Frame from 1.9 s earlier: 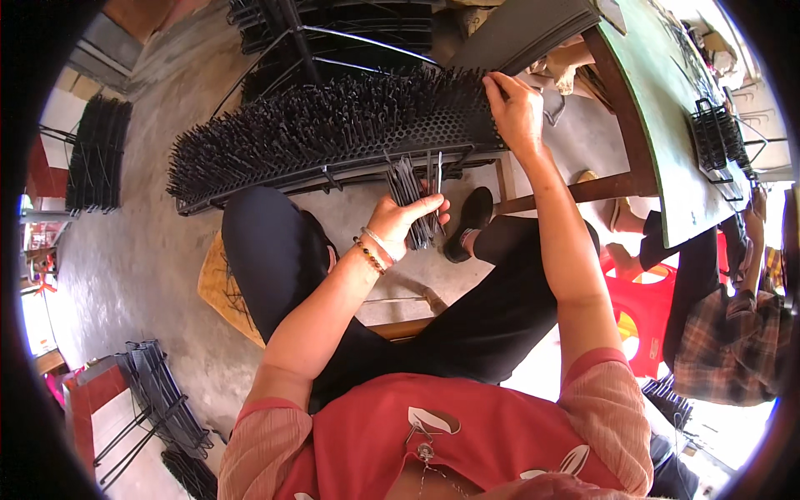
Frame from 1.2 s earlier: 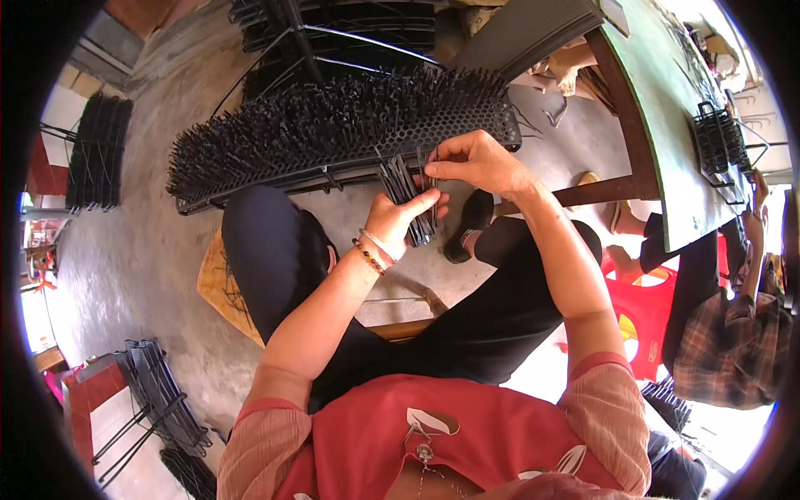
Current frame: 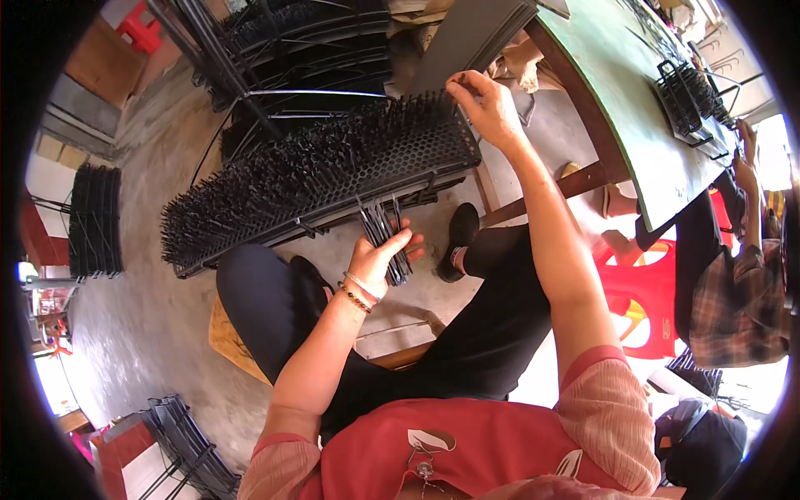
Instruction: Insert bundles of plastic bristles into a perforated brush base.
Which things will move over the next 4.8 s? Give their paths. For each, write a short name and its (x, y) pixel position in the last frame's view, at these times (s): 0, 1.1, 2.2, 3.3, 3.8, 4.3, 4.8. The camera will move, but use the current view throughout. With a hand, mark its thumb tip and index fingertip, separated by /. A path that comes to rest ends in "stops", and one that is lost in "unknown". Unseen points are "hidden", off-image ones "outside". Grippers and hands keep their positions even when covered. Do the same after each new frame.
right hand: (452, 88)/(454, 85) (437, 104)/(439, 95) (435, 109)/(438, 102) (440, 108)/(452, 106) (441, 108)/(450, 107) (437, 108)/(440, 103) (433, 108)/(433, 101)

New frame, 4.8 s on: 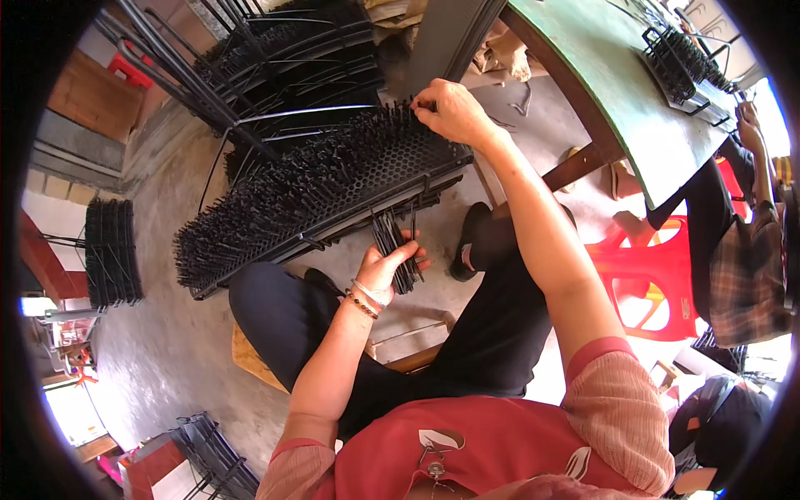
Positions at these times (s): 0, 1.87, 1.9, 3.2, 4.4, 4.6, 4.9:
right hand: (419, 111)/(419, 104) (453, 86)/(453, 82) (451, 88)/(452, 84) (434, 105)/(440, 105) (436, 112)/(435, 105) (433, 121)/(432, 112) (429, 124)/(430, 116)

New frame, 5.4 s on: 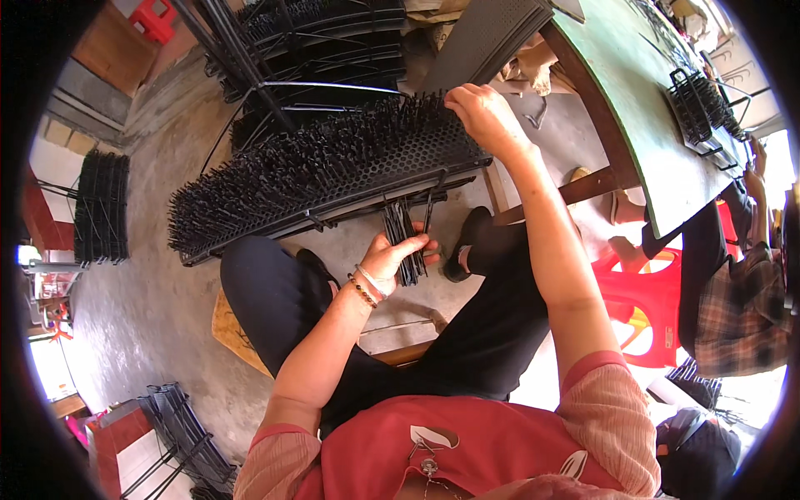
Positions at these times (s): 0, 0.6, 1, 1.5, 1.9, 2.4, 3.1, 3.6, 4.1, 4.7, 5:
bundle of black plastic bristles: (404, 241) (404, 242) (405, 242) (404, 243) (407, 243) (406, 241) (405, 241) (398, 240) (391, 231) (406, 242) (404, 242)
single black plastic bristle: (428, 215) (429, 215) (429, 215) (430, 216) (432, 217) (431, 216) (428, 215) (420, 216) (420, 210) (465, 99) (456, 102)
left hand: (422, 238)/(423, 227) (423, 238)/(424, 227) (423, 239)/(424, 227) (423, 238)/(424, 229) (425, 240)/(425, 229) (426, 237)/(426, 228) (423, 236)/(425, 226) (419, 232)/(420, 225) (407, 218)/(407, 210) (423, 237)/(429, 229) (420, 236)/(425, 226)
right hand: (451, 104)/(456, 102) (462, 119)/(461, 109) (457, 111)/(461, 108) (456, 101)/(462, 101) (464, 95)/(471, 97) (455, 99)/(462, 99) (461, 93)/(467, 92) (458, 123)/(460, 116) (419, 188)/(423, 188) (463, 89)/(469, 82) (458, 93)/(463, 88)

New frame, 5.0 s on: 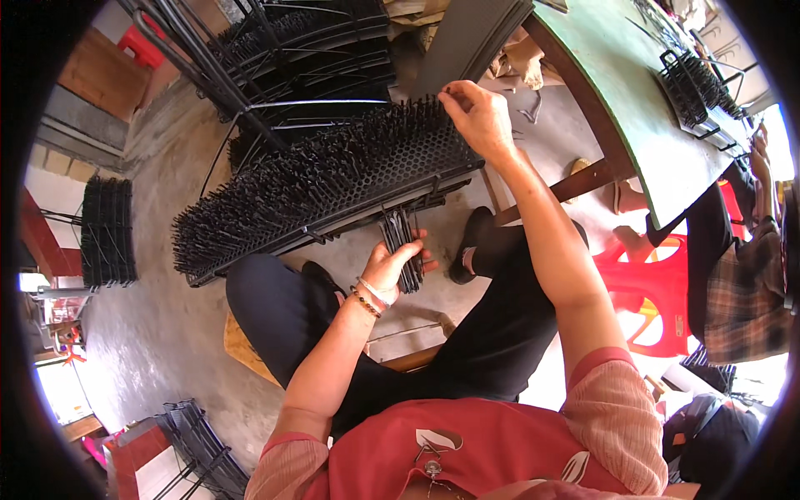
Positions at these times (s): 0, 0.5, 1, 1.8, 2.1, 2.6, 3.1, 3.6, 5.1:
bundle of black plastic bristles: (402, 250) (402, 251) (395, 241) (407, 252) (406, 252) (408, 251) (396, 242) (385, 244) (398, 247)
single black plastic bristle: hidden hidden (409, 214) (447, 107) (443, 108) hidden hidden hidden hidden
single black plastic bristle: hidden hidden hidden hidden hidden (429, 253) (423, 247) (414, 223) (448, 112)
left hand: (418, 243)/(423, 233) (421, 244)/(424, 234) (410, 232)/(413, 222) (425, 245)/(431, 235) (424, 247)/(429, 236) (427, 251)/(431, 236) (412, 234)/(417, 217) (400, 230)/(404, 218) (412, 238)/(419, 227)
right hand: (443, 97)/(449, 91) (438, 112)/(436, 100) (412, 200)/(417, 195) (451, 103)/(453, 82) (446, 106)/(449, 87) (441, 113)/(444, 106) (405, 209)/(410, 205) (411, 188)/(413, 189) (449, 112)/(449, 94)

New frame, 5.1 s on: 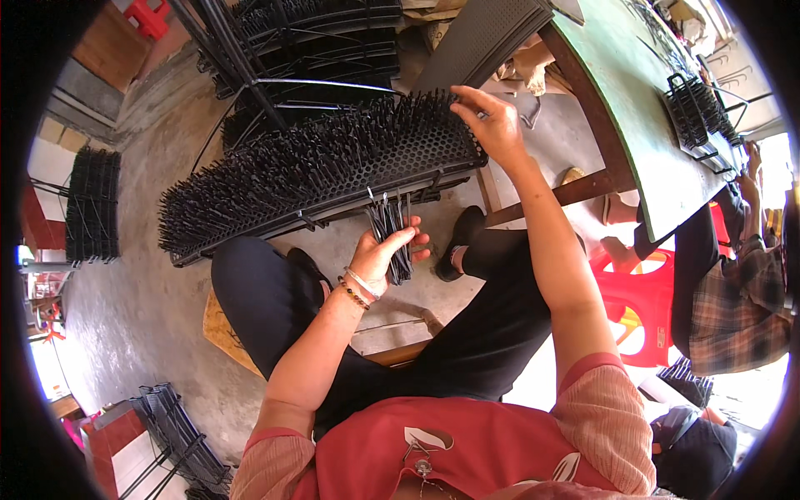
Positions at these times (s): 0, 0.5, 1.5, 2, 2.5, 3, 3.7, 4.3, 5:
single black plastic bristle: hidden (410, 220) (497, 102) (469, 108) (467, 108) (468, 106) hidden hidden hidden
single black plastic bristle: hidden hidden hidden hidden hidden hidden (415, 223) (411, 217) (424, 113)
right hand: (457, 107)/(459, 90) (468, 105)/(466, 94) (506, 90)/(510, 90) (475, 100)/(484, 95) (470, 103)/(474, 94) (473, 96)/(475, 90) (471, 99)/(475, 94) (414, 191)/(416, 186) (432, 107)/(432, 101)

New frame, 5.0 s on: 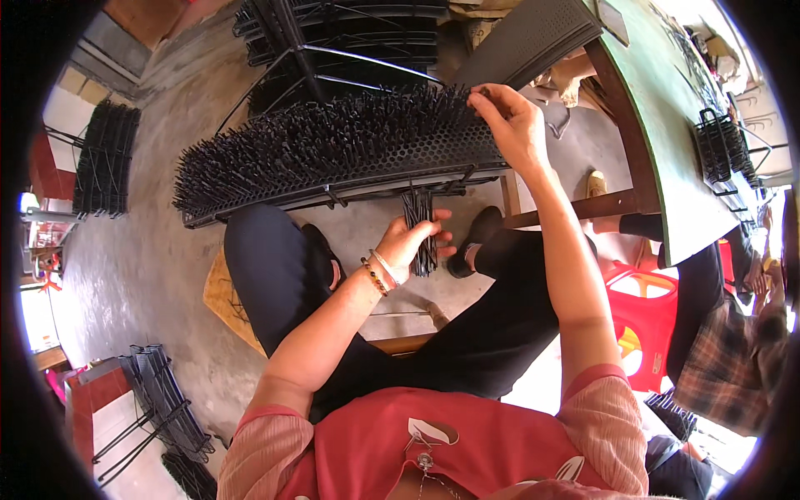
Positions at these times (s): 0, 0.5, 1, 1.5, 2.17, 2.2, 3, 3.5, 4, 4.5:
single black plastic bristle: (468, 106) (450, 105) (452, 104) (450, 111) hidden hidden hidden hidden hidden hidden
single black plastic bristle: hidden hidden hidden hidden (444, 212) (442, 209) (486, 109) (485, 104) (468, 107) (465, 111)
right hand: (477, 102)/(476, 96) (458, 103)/(461, 94) (460, 102)/(464, 93) (455, 113)/(457, 100) (452, 109)/(451, 98) (453, 108)/(453, 97) (496, 103)/(491, 99) (491, 95)/(492, 91) (477, 104)/(479, 95) (475, 107)/(477, 97)

